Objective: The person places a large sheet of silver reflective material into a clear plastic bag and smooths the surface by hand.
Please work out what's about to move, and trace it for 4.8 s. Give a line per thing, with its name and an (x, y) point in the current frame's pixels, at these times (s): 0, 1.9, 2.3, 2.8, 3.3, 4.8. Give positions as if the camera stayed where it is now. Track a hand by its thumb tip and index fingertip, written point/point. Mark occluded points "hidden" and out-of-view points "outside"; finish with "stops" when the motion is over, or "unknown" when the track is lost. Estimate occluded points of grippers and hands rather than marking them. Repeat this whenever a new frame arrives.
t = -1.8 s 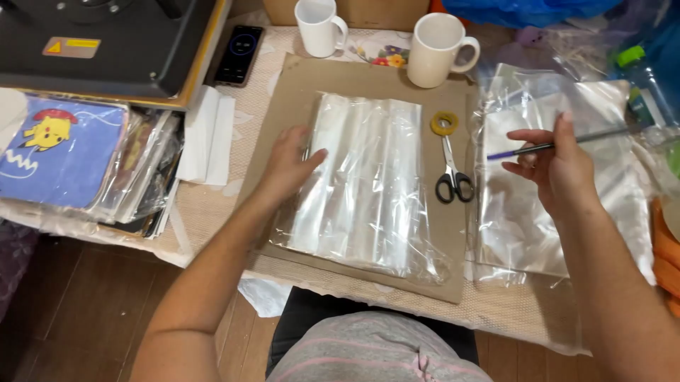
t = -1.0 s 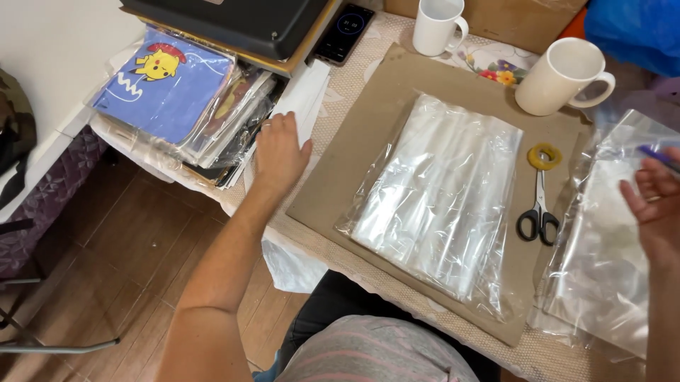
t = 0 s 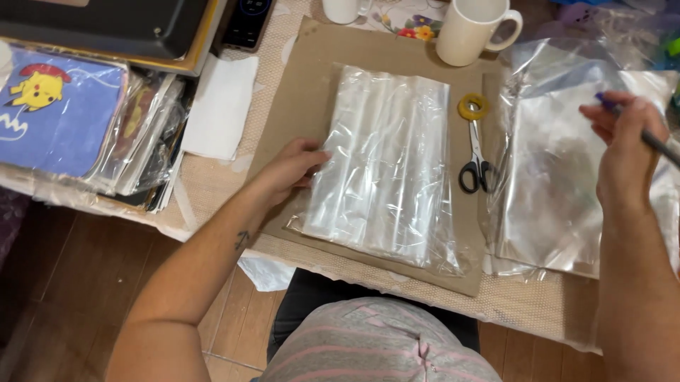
pack of narrow clear plastic bags: (380, 168) outside outside outside stops
pen with purple cap: (648, 138) hidden hidden hidden (545, 152) (580, 188)
black-handled scissors: (476, 162) (476, 162) (476, 162) (476, 162) (476, 162) (343, 100)
left hand: (329, 153)/(322, 147) outside outside outside (85, 185)/(94, 164) (326, 98)/(352, 72)

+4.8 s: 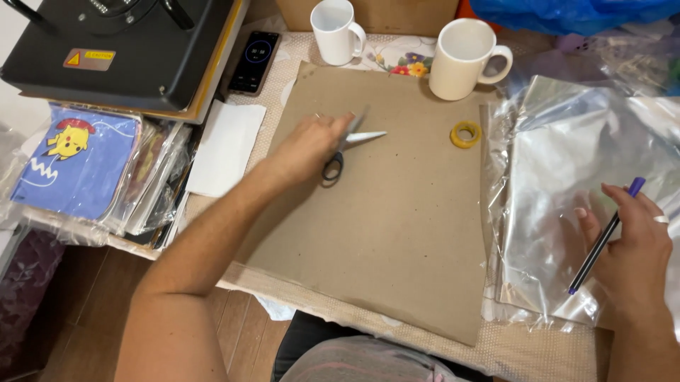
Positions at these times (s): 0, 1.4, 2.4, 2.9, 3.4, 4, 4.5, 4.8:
pen with purple cap: (606, 236) (600, 239) (602, 237) (600, 241) (663, 228) (655, 225) (657, 236) (660, 232)
black-handled scissors: (345, 143) (444, 60) (398, 45) (481, 55) (470, 64) stops
large cream mug: (461, 59) (461, 59) (401, 30) (402, 46) stops
stack of large silvery plastic sheets: (590, 202) (590, 202) (590, 202) (590, 202) (590, 202) (598, 212) (588, 215) (591, 210)
left hand: (326, 144)/(351, 118) (426, 72)/(451, 57) (389, 46)/(395, 46) (473, 63)/(477, 57) (495, 180)/(473, 166) (510, 186)/(501, 176) (500, 177)/(489, 162) (525, 182)/(513, 162)
right hand: (583, 211)/(606, 190) (575, 223)/(596, 196) (577, 221)/(596, 193) (578, 222)/(593, 197) (654, 213)/outside (642, 216)/(663, 206) (622, 230)/(646, 216) (626, 222)/(660, 210)

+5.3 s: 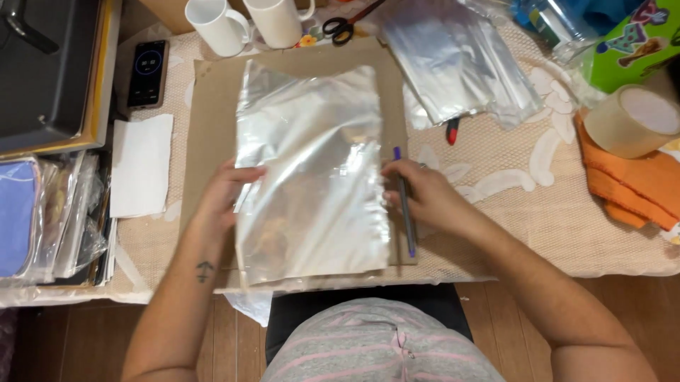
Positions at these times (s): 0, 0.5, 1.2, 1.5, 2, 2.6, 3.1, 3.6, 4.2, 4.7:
pen with purple cap: (405, 202) (366, 210) (499, 154) stops
small yellow tape roll: (362, 88) (362, 88) (362, 88) (362, 88) (380, 90) (402, 95) stops
stack of large silvery plastic sheets: (311, 175) (281, 163) (286, 157) (263, 178) (260, 177) (259, 178) (248, 174) (254, 161) (251, 184) (240, 184)
left hand: (265, 174)/(262, 157) (244, 163)/(220, 138) (238, 151)/(223, 128) (222, 161)/(210, 135) (279, 242)/(282, 212) (298, 280)/(304, 250) (256, 232)/(247, 242) (219, 228)/(217, 239) (287, 252)/(290, 234) (308, 273)/(310, 231)
right hand: (385, 199)/(383, 175) (348, 194)/(339, 175) (332, 176)/(354, 139) (313, 201)/(322, 169) (391, 94)/(388, 95) (322, 257)/(320, 247) (296, 298)/(291, 286) (305, 216)/(303, 185) (316, 187)/(314, 171) (322, 171)/(316, 156)

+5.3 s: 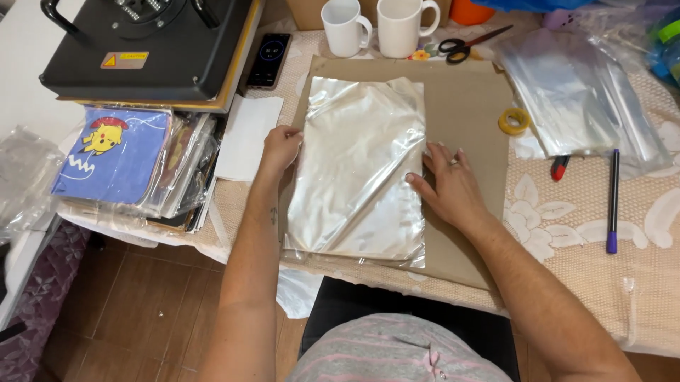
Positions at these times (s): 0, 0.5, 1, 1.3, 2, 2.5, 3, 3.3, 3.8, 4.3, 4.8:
stack of large silvery plastic sheets: (359, 170) (390, 157) (378, 161) (373, 159) (377, 162) (377, 161) (386, 155) (366, 164) stops
left hand: (300, 135)/(296, 130) (346, 121)/(338, 119) (385, 146)/(366, 117) (409, 155)/(404, 124) (434, 165)/(425, 127) (319, 139)/(303, 132) (330, 148)/(331, 144) (322, 142)/(322, 141) (384, 270)/(404, 226) (372, 247)/(387, 226) (383, 256)/(390, 228)
right hand: (408, 175)/(426, 145) (440, 155)/(459, 141) (416, 176)/(427, 150) (429, 161)/(441, 137) (430, 133)/(441, 133) (431, 135)/(445, 135) (439, 128)/(452, 131) (421, 139)/(431, 142) (424, 141)/(436, 140) (417, 275)/(418, 263) (417, 261)/(420, 259)

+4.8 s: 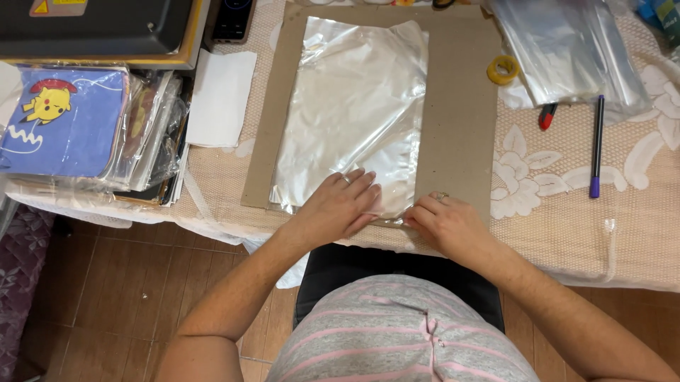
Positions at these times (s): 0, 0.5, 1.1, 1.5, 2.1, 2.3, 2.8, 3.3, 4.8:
stack of large silvery plastic sheets: (353, 119) (352, 116) (357, 119) (406, 119) (406, 105) (406, 109) (407, 111) (411, 107) (404, 107)
left hand: (374, 216)/(380, 188) (391, 214)/(384, 179) (384, 196)/(392, 182) (444, 197)/(443, 189) (441, 180)/(441, 175) (438, 223)/(447, 182) (432, 211)/(439, 201) (430, 190)/(433, 183) (342, 199)/(342, 159)
right hand: (408, 220)/(412, 217) (405, 204)/(407, 203) (396, 86)/(391, 97) (461, 44)/(472, 39) (458, 40)/outside (472, 103)/(471, 86) (473, 122)/(475, 119) (469, 126)/(469, 126) (399, 204)/(380, 183)

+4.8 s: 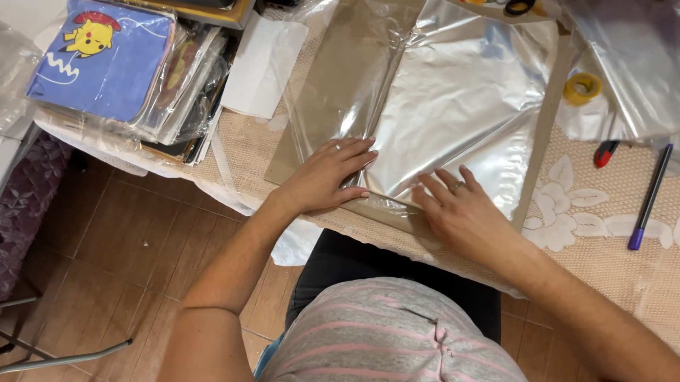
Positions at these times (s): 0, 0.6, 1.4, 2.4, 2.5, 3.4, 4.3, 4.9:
single clear plastic bag: (345, 85) (337, 87) (338, 87) (325, 101) (324, 100) (337, 89) (348, 96) (340, 98)
left hand: (369, 197)/(376, 156) (330, 192)/(341, 174) (322, 189)/(337, 177) (257, 133)/(253, 124) (263, 129)/(258, 122) (310, 124)/(296, 108) (305, 67)/(300, 36) (292, 73)/(287, 48)
right hand: (425, 214)/(411, 188) (396, 203)/(386, 184) (400, 189)/(385, 159) (355, 210)/(371, 189) (341, 203)/(357, 184) (372, 101)/(372, 104) (371, 107)/(377, 119) (373, 107)/(372, 117)

